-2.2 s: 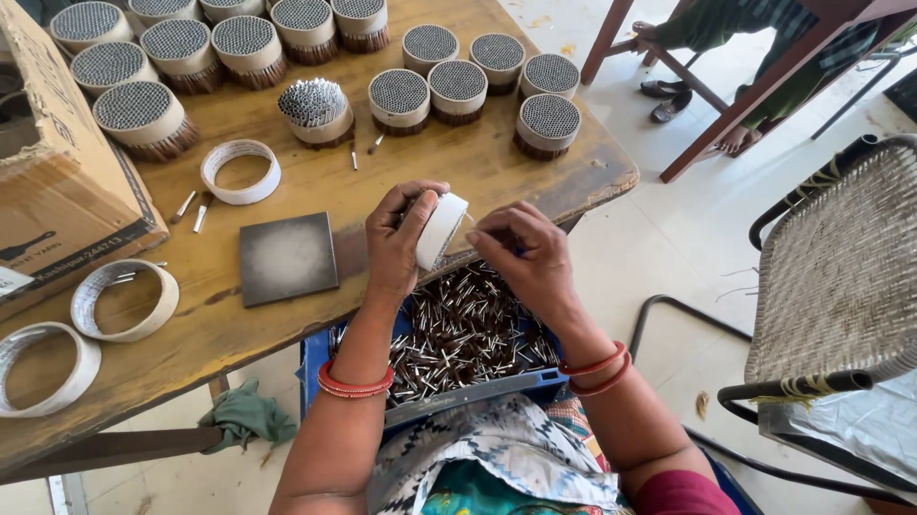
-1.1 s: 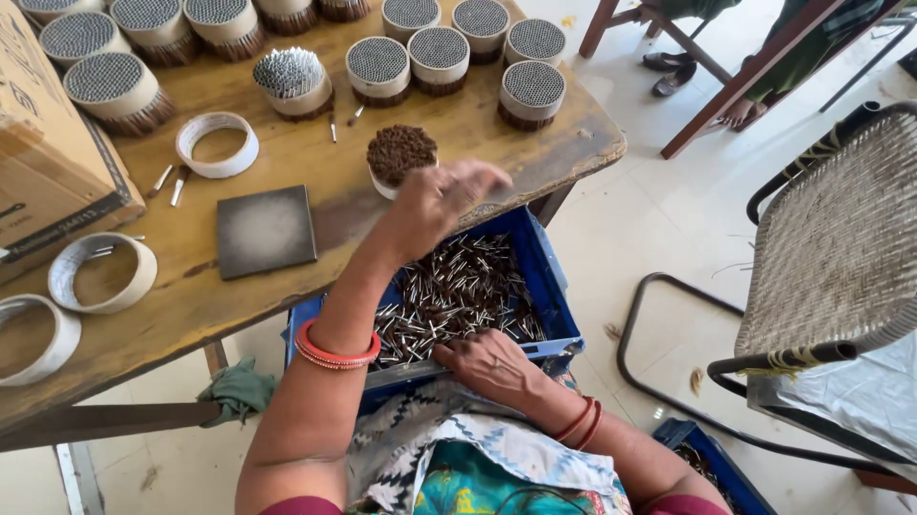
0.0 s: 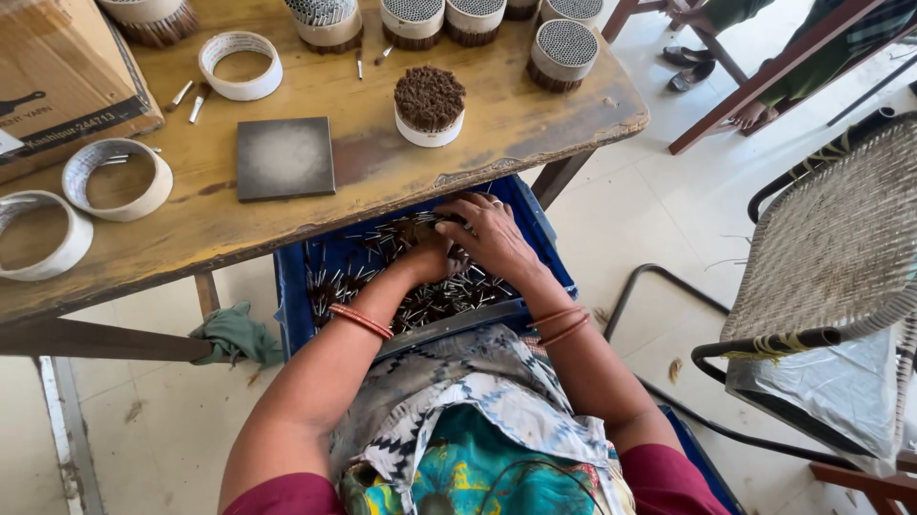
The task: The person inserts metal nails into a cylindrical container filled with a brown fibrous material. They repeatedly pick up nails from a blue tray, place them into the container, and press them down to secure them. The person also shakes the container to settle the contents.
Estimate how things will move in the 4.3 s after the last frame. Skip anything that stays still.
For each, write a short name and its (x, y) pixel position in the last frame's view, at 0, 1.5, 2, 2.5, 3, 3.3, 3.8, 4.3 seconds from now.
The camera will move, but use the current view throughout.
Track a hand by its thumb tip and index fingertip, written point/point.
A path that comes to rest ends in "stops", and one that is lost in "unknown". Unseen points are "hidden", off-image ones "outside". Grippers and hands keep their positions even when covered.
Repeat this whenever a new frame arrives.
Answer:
bunch of metal pins with brown bristles: (450, 246) (443, 243) (431, 225) (430, 231) (432, 236) (434, 241) (424, 231) (433, 242)
left hand: (467, 270)/(469, 248) (457, 263)/(447, 240) (446, 222)/(440, 221) (436, 212)/(443, 218) (447, 254)/(439, 236) (448, 260)/(446, 245) (424, 210)/(428, 207) (441, 209)/(463, 219)
right hand: (437, 235)/(437, 221) (447, 250)/(439, 232) (448, 237)/(450, 226) (460, 232)/(452, 219) (442, 256)/(431, 236) (450, 256)/(435, 242) (452, 248)/(428, 234) (437, 262)/(436, 235)

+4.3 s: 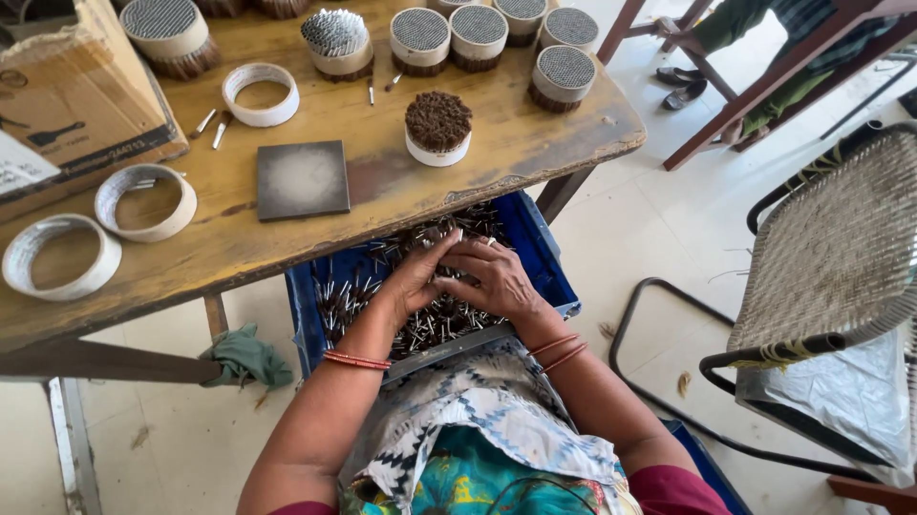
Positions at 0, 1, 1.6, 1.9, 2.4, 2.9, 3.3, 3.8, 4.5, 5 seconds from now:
bunch of metal pins with brown bristles: (441, 260) (442, 247) (440, 248) (441, 250) (434, 249) (436, 246) (436, 238) (446, 251) (441, 243) (440, 244)
left hand: (450, 228)/(471, 238) (448, 257)/(451, 243) (468, 273)/(472, 259) (452, 252)/(461, 249) (449, 228)/(466, 228) (449, 256)/(452, 241) (452, 250)/(453, 239) (462, 263)/(464, 250) (468, 258)/(465, 234) (461, 255)/(458, 248)
right hand: (446, 279)/(445, 253) (448, 270)/(443, 256) (437, 289)/(440, 224) (453, 268)/(443, 246) (458, 267)/(452, 254) (447, 270)/(443, 241) (454, 268)/(446, 257) (457, 250)/(457, 221) (447, 279)/(452, 218) (462, 255)/(459, 240)

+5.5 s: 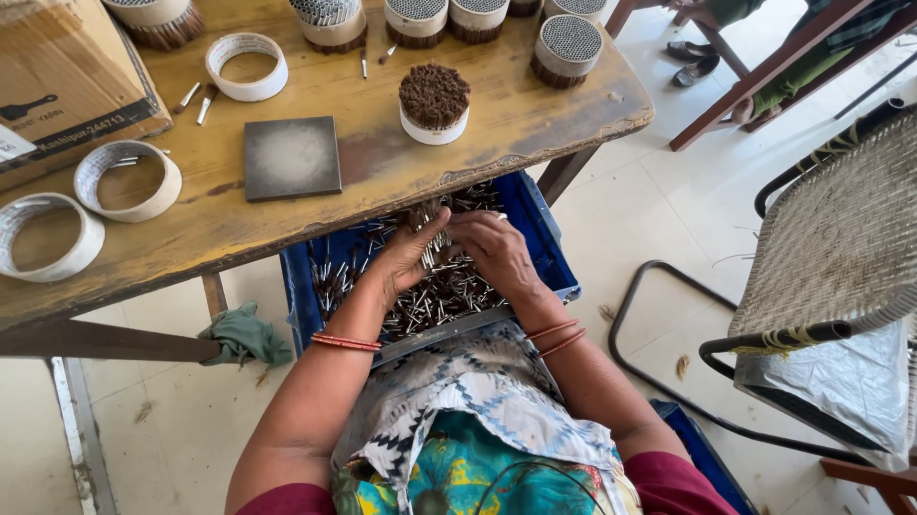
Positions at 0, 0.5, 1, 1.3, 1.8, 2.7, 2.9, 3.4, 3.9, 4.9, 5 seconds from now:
left hand: (446, 220)/(452, 220) (444, 224)/(451, 214) (462, 256)/(470, 238) (458, 248)/(466, 240) (452, 248)/(459, 233) (426, 218)/(431, 212) (432, 221)/(425, 212) (456, 248)/(451, 229) (444, 222)/(448, 216) (450, 238)/(450, 230) (453, 254)/(448, 236)
right hand: (468, 231)/(461, 220) (454, 245)/(455, 235) (435, 278)/(432, 211) (450, 253)/(437, 231) (454, 253)/(445, 242) (453, 254)/(445, 233) (440, 269)/(437, 240) (444, 249)/(444, 216) (450, 244)/(449, 229) stops

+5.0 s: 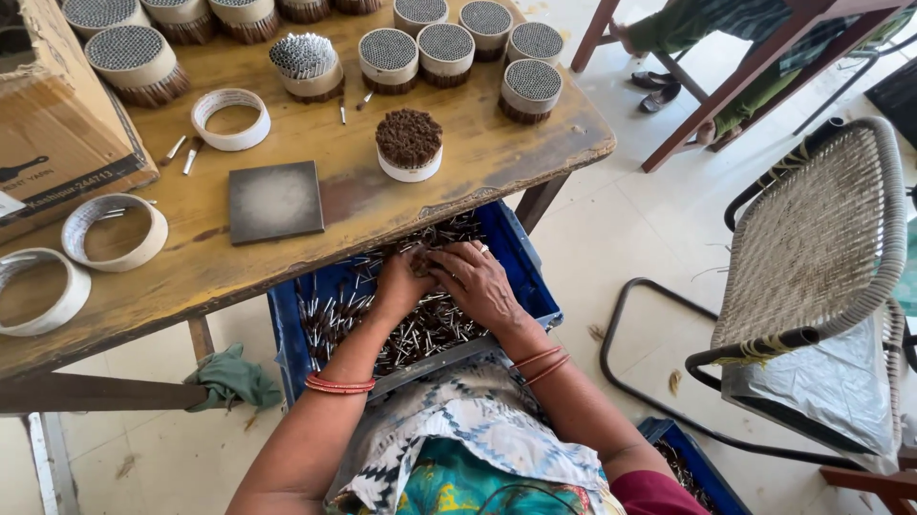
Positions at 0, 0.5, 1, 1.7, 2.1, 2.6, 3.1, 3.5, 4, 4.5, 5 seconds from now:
bunch of metal pins with brown bristles: (421, 262) (412, 259) (414, 260) (427, 262) (412, 255) (423, 256) (452, 275) (446, 268) (505, 145) (477, 130) (477, 130)
left hand: (439, 277)/(434, 260) (429, 251)/(431, 242) (445, 273)/(448, 263) (439, 257)/(449, 250) (448, 281)/(452, 259) (436, 266)/(433, 256) (464, 303)/(448, 229) (443, 277)/(448, 256) (502, 131)/(492, 125) (443, 169)/(390, 97) (438, 181)/(374, 87)
right hand: (437, 273)/(433, 255) (433, 271)/(441, 248) (425, 296)/(413, 247) (464, 262)/(442, 242) (427, 303)/(410, 245) (449, 283)/(445, 255) (452, 294)/(453, 264) (473, 271)/(469, 258) (459, 276)/(457, 268) (453, 272)/(450, 265) (445, 201)/(439, 191)

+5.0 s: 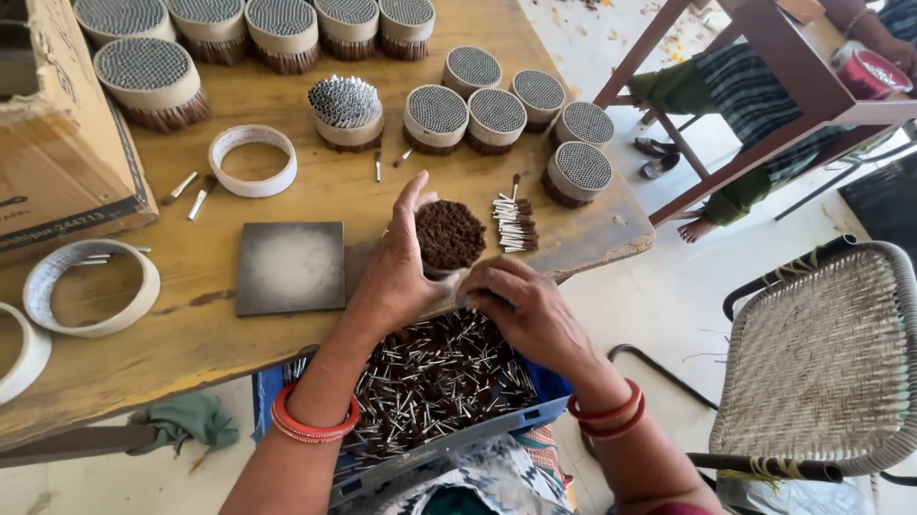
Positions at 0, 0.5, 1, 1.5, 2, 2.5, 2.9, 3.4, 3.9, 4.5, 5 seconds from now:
white ring packed with brown bristle tips: (447, 239) (450, 245) (454, 251) (453, 257) (447, 251) (437, 247) (444, 254) (435, 243) (425, 227) (427, 244) (425, 245)
left hand: (463, 270)/(412, 169) (468, 286)/(430, 181) (471, 301)/(437, 182) (475, 305)/(440, 186) (463, 286)/(416, 174) (467, 279)/(390, 161) (468, 295)/(415, 176) (466, 282)/(395, 172) (457, 266)/(367, 160) (459, 282)/(388, 168) (447, 278)/(366, 168)
right hand: (472, 301)/(467, 289) (472, 283)/(454, 271) (475, 276)/(468, 265) (474, 271)/(456, 254) (423, 337)/(430, 223) (518, 204)/(517, 160) (477, 245)/(480, 235) (431, 301)/(448, 202) (513, 218)/(483, 165) (457, 254)/(463, 242) (422, 269)/(419, 257)

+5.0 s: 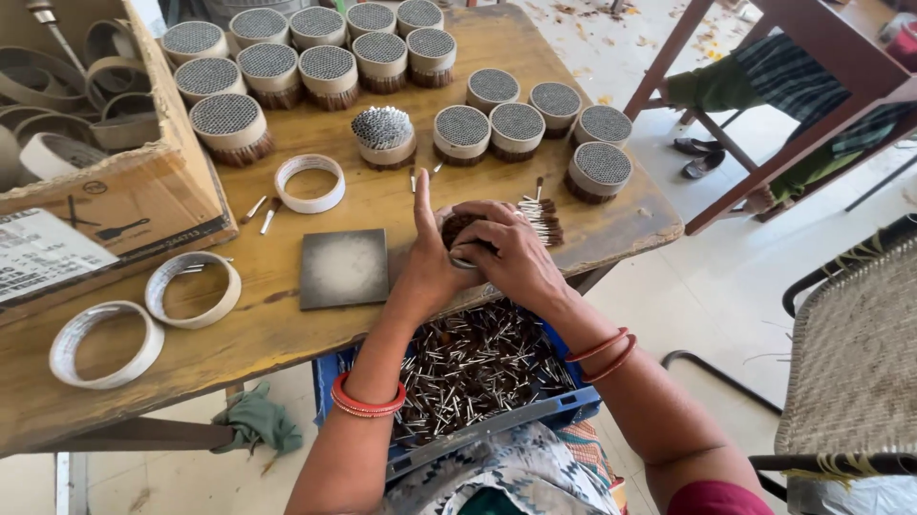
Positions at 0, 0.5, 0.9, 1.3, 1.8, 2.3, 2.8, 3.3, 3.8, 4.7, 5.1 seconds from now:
white ring packed with brown bristle tips: (464, 237) (466, 238) (453, 228) (461, 242) (475, 235) (465, 244) (500, 239) (464, 229) (476, 243) (472, 241) (469, 232)
left hand: (485, 267)/(411, 173) (488, 253)/(416, 174) (488, 272)/(405, 177) (498, 274)/(418, 175) (477, 255)/(448, 205) (461, 275)/(437, 213) (520, 270)/(503, 215) (422, 199)/(457, 191) (494, 281)/(484, 211) (506, 277)/(442, 178) (496, 263)/(436, 176)
right hand: (462, 258)/(460, 247) (446, 290)/(447, 209) (467, 250)/(479, 158) (452, 284)/(451, 188) (486, 265)/(477, 189) (473, 282)/(468, 199) (527, 237)/(510, 189) (547, 230)/(520, 195) (507, 272)/(483, 242) (471, 262)/(472, 200) (559, 246)/(544, 231)

